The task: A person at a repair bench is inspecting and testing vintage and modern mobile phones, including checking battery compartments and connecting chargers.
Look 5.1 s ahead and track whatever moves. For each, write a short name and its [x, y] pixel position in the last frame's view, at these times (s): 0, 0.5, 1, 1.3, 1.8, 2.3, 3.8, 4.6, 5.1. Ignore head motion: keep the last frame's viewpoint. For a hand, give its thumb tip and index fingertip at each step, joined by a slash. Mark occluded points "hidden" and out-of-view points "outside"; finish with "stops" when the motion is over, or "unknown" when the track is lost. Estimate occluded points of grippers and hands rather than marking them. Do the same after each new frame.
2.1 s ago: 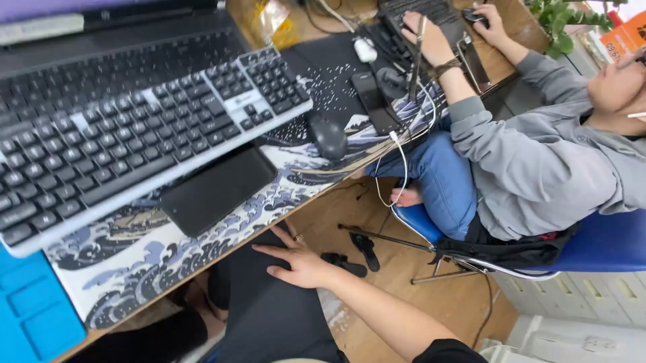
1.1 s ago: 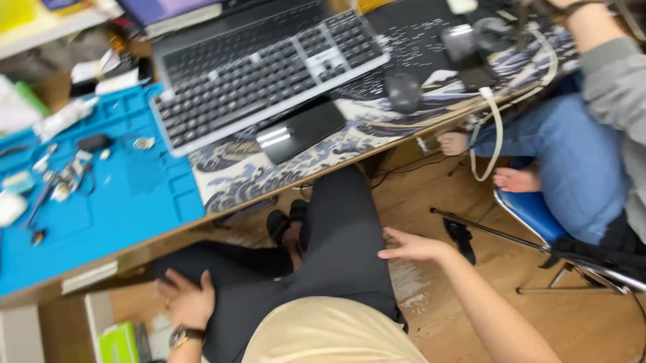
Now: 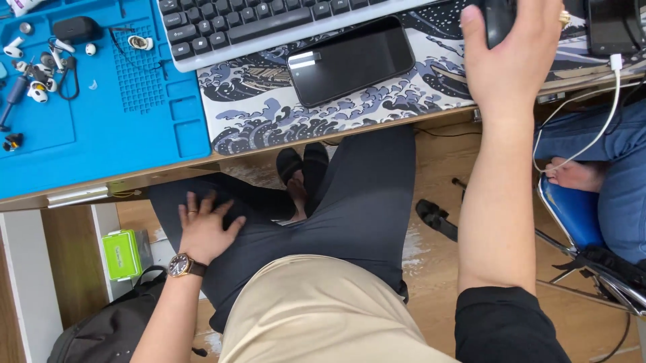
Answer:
left hand: [243, 219]/[236, 200] [255, 12]/outside [235, 7]/outside [231, 6]/outside [230, 6]/outside [228, 7]/outside [223, 6]/outside stops

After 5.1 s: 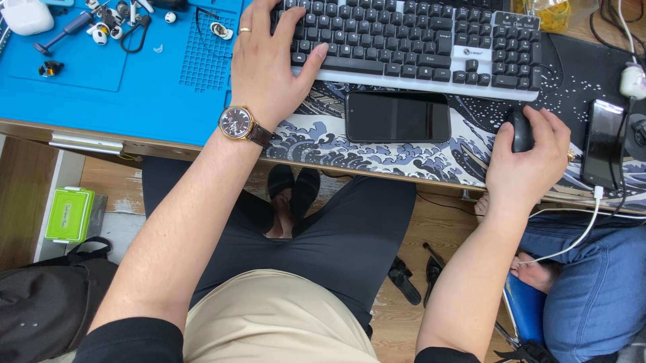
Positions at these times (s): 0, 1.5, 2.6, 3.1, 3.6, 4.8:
black computer mouse: [522, 129] [523, 129] [521, 118] [516, 116] [527, 128] hidden

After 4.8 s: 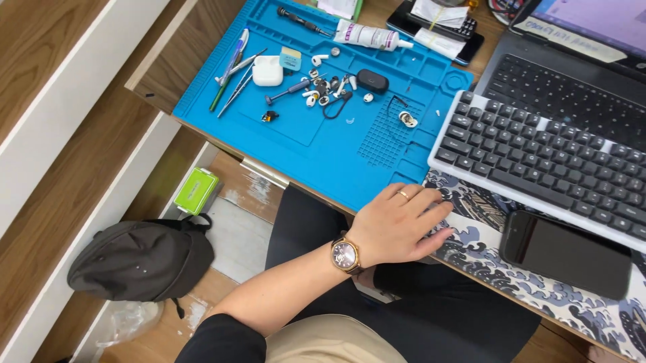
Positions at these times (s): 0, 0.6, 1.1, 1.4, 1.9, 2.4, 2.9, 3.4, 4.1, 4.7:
gold slider phone: hidden hidden hidden hidden hidden hidden hidden outside [588, 133] [599, 144]
left hand: [450, 231]/[450, 209] [440, 181]/[443, 163] outside outside outside [606, 181]/outside [555, 142]/[572, 135] [561, 153]/[580, 147] [567, 155]/[591, 127] [568, 133]/[589, 170]

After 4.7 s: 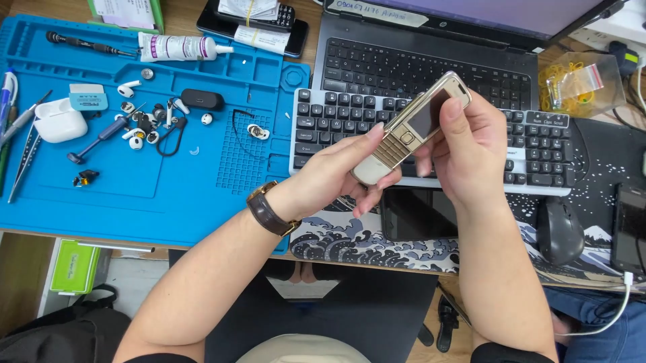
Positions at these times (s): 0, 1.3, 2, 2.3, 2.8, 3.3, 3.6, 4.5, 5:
gold slider phone: [412, 128] [395, 144] [390, 122] [401, 122] [402, 127] [376, 125] [363, 104] [314, 82] [314, 85]
white and gold phone back cover: hidden hidden [402, 127] [412, 119] [420, 123] [575, 81] outside outside outside
gray phone battery: hidden hidden hidden hidden hidden [380, 124] [364, 99] [319, 85] [315, 90]
left hand: [381, 128]/[413, 154] [356, 113]/[421, 138] [383, 144]/[365, 120] [396, 141]/[394, 106] [404, 142]/[389, 112] [380, 127]/[369, 113] [365, 117]/[359, 92] [304, 75]/[288, 33] [299, 70]/[285, 26]
right hand: [457, 97]/[425, 101] [404, 145]/[395, 124] [420, 129]/[418, 111] [410, 125]/[417, 101] [438, 116]/[414, 92] [622, 81]/[595, 43] outside outside outside

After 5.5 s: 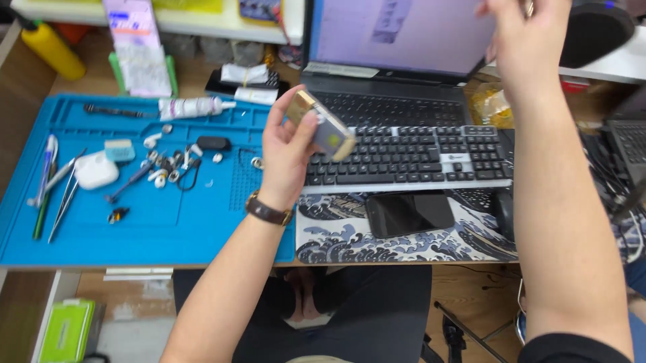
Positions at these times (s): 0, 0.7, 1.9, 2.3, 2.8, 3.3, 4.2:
gold slider phone: [320, 125] [351, 131] [325, 131] [317, 136] [308, 132] [304, 129] [308, 144]
white and gold phone back cover: [528, 8] [396, 130] [471, 91] [502, 75] [379, 224] [365, 227] hidden
gray phone battery: [325, 130] [356, 129] [324, 126] [315, 128] [305, 135] [300, 125] [293, 137]
white and gold slider phone: hidden hidden hidden [533, 5] [391, 208] [370, 183] [319, 229]
left hand: [312, 117]/[299, 91] [350, 136]/[343, 106] [321, 122]/[324, 103] [326, 123]/[320, 109] [335, 130]/[314, 120] [320, 120]/[309, 110] [311, 124]/[319, 120]
right hand: [480, 8]/[472, 28] [371, 122]/[365, 108] unknown

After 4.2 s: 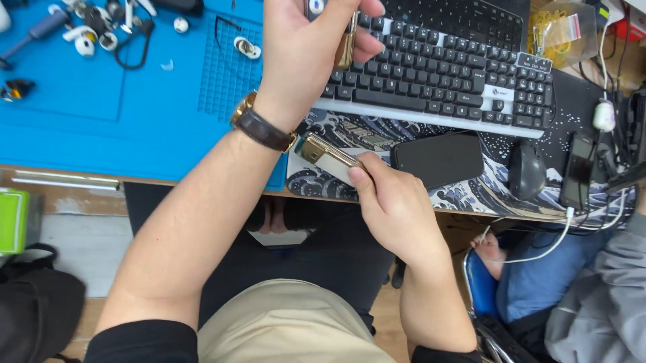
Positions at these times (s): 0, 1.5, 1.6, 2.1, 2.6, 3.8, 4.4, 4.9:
gold slider phone: [338, 25] [340, 256] [330, 264] [334, 271] [337, 265] [335, 269] [336, 270] [328, 274]
white and gold phone back cover: hidden [396, 270] [382, 275] [366, 275] [370, 287] hidden hidden [390, 282]
gray phone battery: [316, 6] [341, 258] [334, 260] [334, 275] [341, 279] [331, 313] [337, 307] [355, 269]
white and gold slider phone: [333, 161] [354, 179] stops
left hand: outside [354, 267]/[362, 224] [336, 264]/[349, 230] [323, 273]/[347, 234] [329, 257]/[350, 234] [332, 257]/[355, 243] [339, 267]/[356, 243] [308, 242]/[338, 245]
right hand: [355, 169]/[361, 182] [364, 246]/[368, 243] [351, 249]/[353, 249] [350, 266]/[349, 259] [360, 281]/[363, 276] [342, 324]/[348, 330] [348, 315]/[353, 319] [369, 271]/[377, 257]

